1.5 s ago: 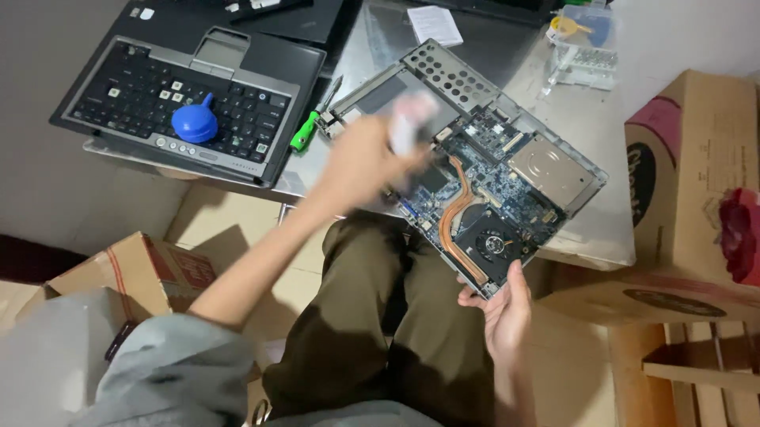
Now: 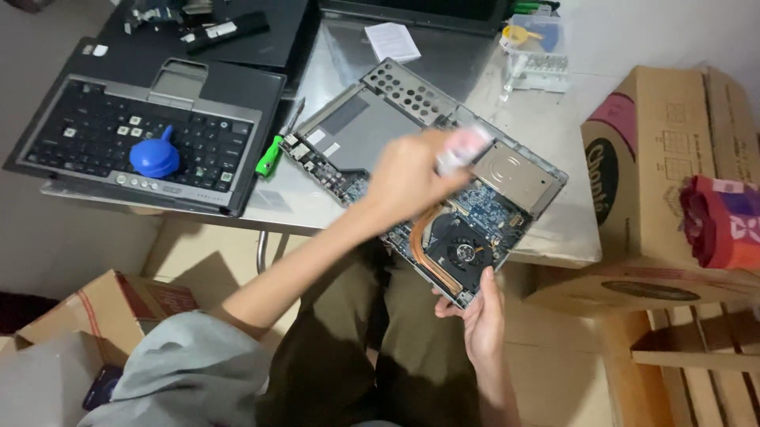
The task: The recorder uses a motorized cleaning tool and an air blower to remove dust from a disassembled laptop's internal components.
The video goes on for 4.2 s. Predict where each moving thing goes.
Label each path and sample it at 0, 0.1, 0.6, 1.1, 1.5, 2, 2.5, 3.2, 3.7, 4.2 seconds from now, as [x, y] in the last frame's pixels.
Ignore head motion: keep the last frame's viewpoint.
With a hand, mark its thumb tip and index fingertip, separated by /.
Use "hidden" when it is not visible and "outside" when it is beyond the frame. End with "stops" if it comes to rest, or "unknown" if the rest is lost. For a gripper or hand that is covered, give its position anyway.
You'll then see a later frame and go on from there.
gray laptop base with motherboard: [427, 178] [428, 183] [423, 178] [425, 175] [429, 175] [425, 178] [494, 138] [486, 182] [482, 186] [480, 192]
white and pink cleaning brush tool: [461, 152] [459, 145] [499, 170] [556, 229] [513, 235] [272, 197] [258, 195] [346, 155] [326, 113] [345, 108]
left hand: [461, 167]/[449, 153] [464, 159]/[457, 143] [498, 195]/[481, 187] [556, 231]/[532, 212] [516, 242]/[506, 210] [281, 181]/[280, 175] [251, 184]/[266, 176] [359, 170]/[352, 159] [346, 120]/[328, 121] [366, 131]/[355, 111]
right hand: [491, 274]/[465, 262] [490, 275]/[461, 264] [489, 272]/[450, 267] [493, 268]/[453, 267] [521, 272]/[497, 267] [480, 254]/[441, 236] [634, 192]/[666, 189] [596, 197]/[582, 195] [589, 201]/[577, 202] [587, 205]/[573, 205]

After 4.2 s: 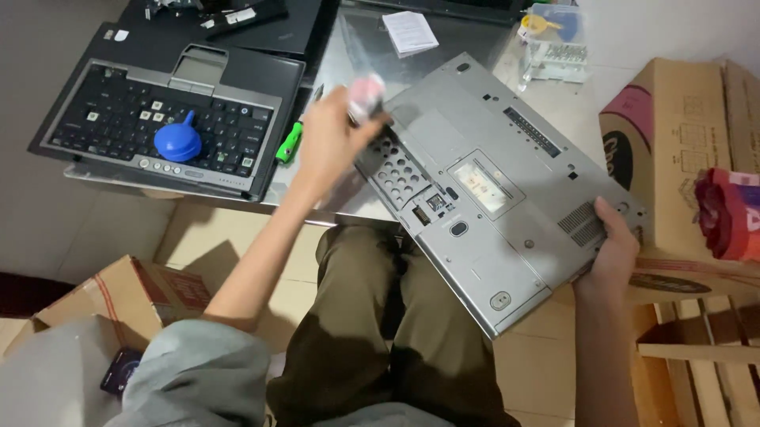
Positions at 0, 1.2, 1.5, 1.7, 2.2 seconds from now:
gray laptop base with motherboard: [496, 190] [493, 190] [489, 187] [487, 189] [480, 188]
white and pink cleaning brush tool: [366, 102] [425, 237] [481, 366] [405, 207] [472, 161]
left hand: [386, 126]/[376, 105] [458, 263]/[447, 227] [500, 364]/[492, 334] [453, 224]/[432, 207] [509, 194]/[479, 194]

